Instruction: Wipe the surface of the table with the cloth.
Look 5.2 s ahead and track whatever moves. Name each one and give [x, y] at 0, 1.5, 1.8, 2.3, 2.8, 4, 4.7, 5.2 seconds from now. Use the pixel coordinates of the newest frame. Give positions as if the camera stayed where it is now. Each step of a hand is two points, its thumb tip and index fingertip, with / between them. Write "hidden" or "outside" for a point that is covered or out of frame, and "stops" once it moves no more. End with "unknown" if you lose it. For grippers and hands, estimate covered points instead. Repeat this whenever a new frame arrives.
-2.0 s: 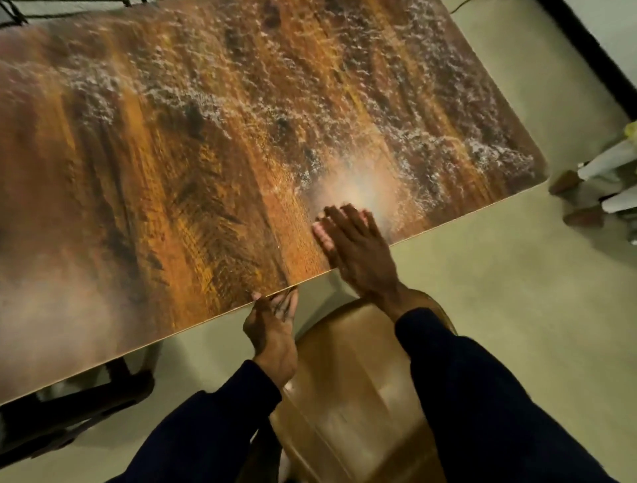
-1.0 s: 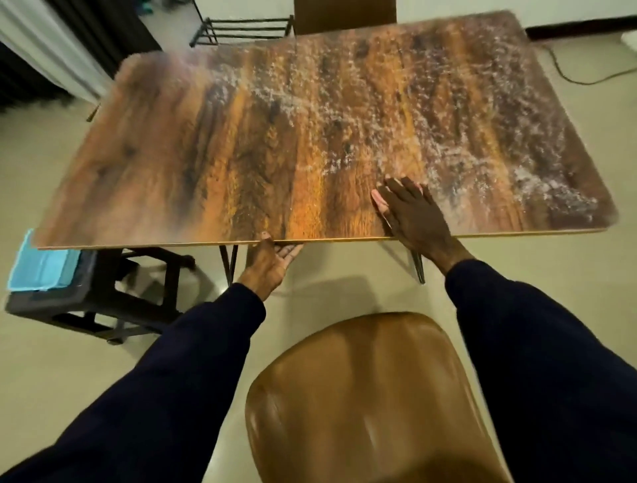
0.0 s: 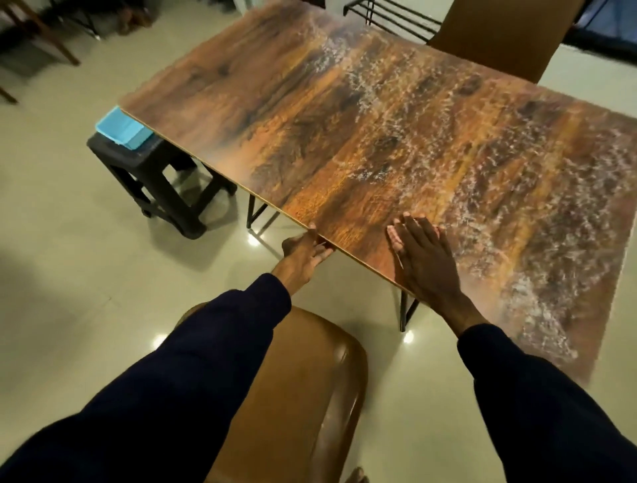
pink cloth: [414, 235] [321, 189] [332, 140] [287, 139] [318, 161] [375, 231] [491, 210] [527, 219]
left hand: [320, 227]/[323, 235] [309, 219]/[320, 227] [287, 218]/[294, 219] [275, 220]/[287, 213] [279, 225]/[286, 222] [337, 246]/[352, 251] [385, 269]/[387, 272] [410, 286]/[427, 288]
right hand: [400, 246]/[398, 223] [322, 204]/[304, 195] [322, 149]/[317, 139] [276, 150]/[268, 140] [308, 171]/[300, 161] [374, 247]/[356, 231] [482, 220]/[465, 203] [519, 230]/[501, 209]

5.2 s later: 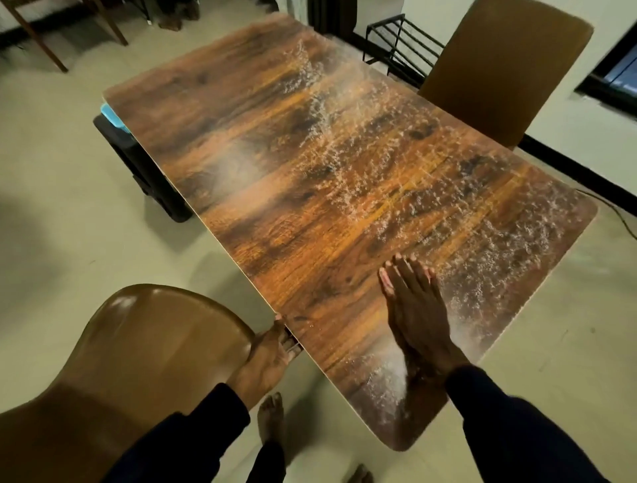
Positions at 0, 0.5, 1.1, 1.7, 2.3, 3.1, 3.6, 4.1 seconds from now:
pink cloth: [406, 278] [432, 309] [435, 349] [326, 342] [354, 369] [502, 258] [400, 290] [400, 342]
left hand: [282, 317]/[301, 321] [291, 326]/[304, 328] [316, 360]/[322, 361] [302, 362]/[309, 358] [285, 340]/[296, 340] [325, 357]/[335, 354] [338, 376]/[341, 364] [346, 396]/[346, 381]
right hand: [393, 287]/[388, 263] [418, 317]/[412, 291] [422, 361]/[411, 331] [325, 359]/[306, 334] [357, 390]/[333, 367] [491, 268]/[478, 249] [391, 309]/[375, 283] [396, 362]/[380, 332]

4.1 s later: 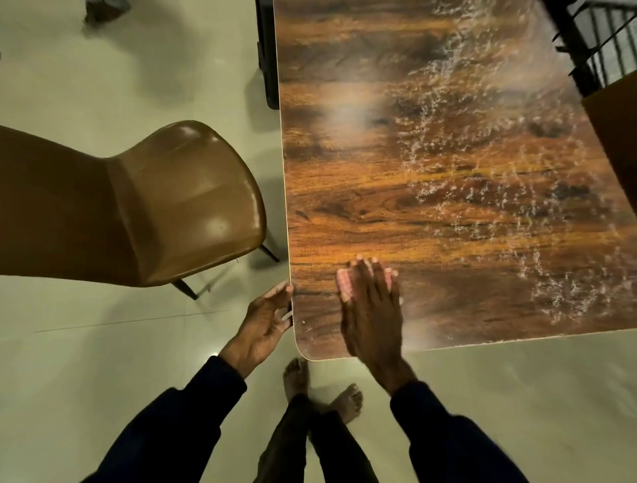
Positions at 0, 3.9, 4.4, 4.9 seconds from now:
pink cloth: [366, 282] hidden hidden [445, 144]

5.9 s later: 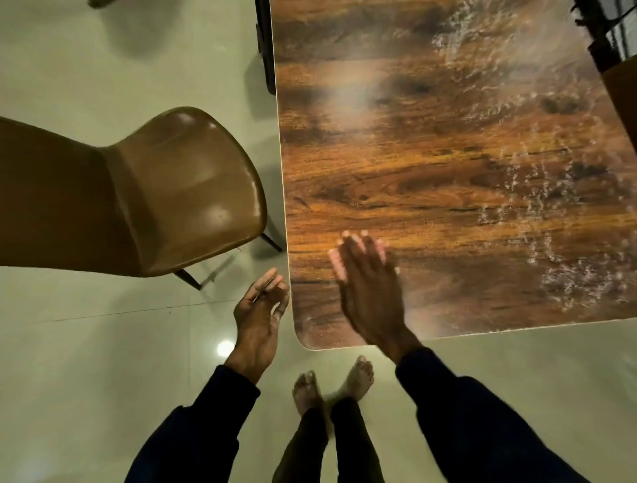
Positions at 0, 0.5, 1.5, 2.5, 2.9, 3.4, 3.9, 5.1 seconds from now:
pink cloth: [359, 259] [382, 281] [506, 269] [466, 267] [405, 265] [398, 275] [334, 319] [394, 210]
left hand: [285, 287]/[278, 272] [292, 308]/[283, 294] [453, 325]/[453, 317] [411, 326]/[434, 323] [360, 349]/[390, 337] [353, 379]/[388, 352] [366, 374]/[394, 346] [342, 350]/[359, 342]
right hand: [347, 269]/[343, 239] [368, 291]/[367, 261] [496, 280]/[489, 251] [463, 280]/[451, 249] [400, 278]/[386, 253] [392, 291]/[374, 265] [346, 338]/[311, 327] [383, 226]/[376, 195]

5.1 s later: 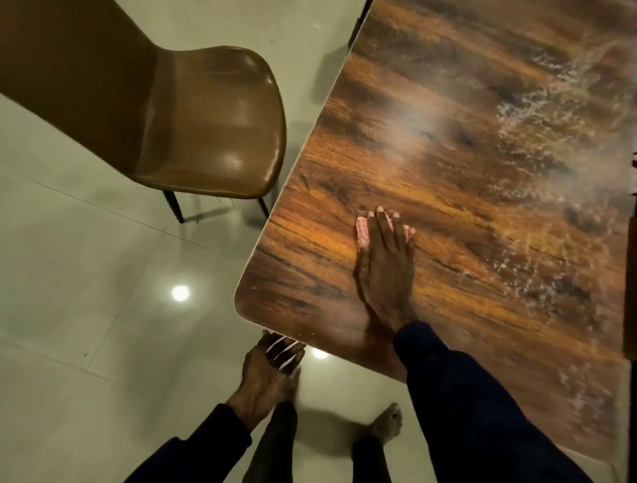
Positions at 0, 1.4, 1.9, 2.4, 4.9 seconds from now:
pink cloth: [384, 233] [552, 296] [523, 313] [491, 333] [514, 342]
left hand: [272, 335]/[291, 335] [434, 379]/[434, 391] unknown
right hand: [367, 242]/[375, 211] [535, 301]/[539, 276] unknown

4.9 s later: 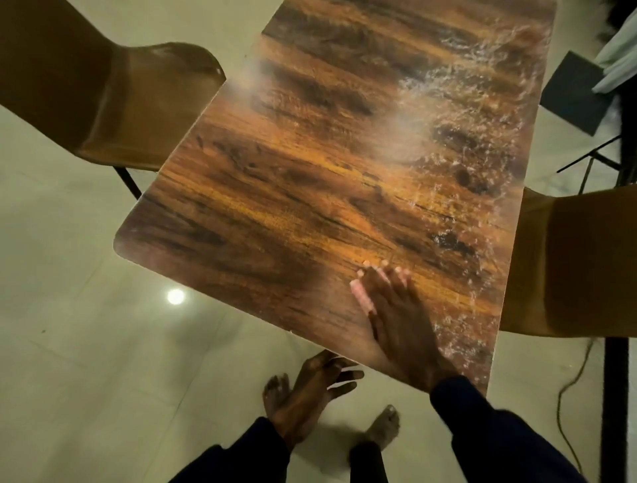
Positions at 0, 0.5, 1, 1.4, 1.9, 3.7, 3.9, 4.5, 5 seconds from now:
pink cloth: [380, 288] [441, 294] [501, 300] [475, 360] [463, 372] [399, 268] [437, 357] [459, 313] [473, 350]

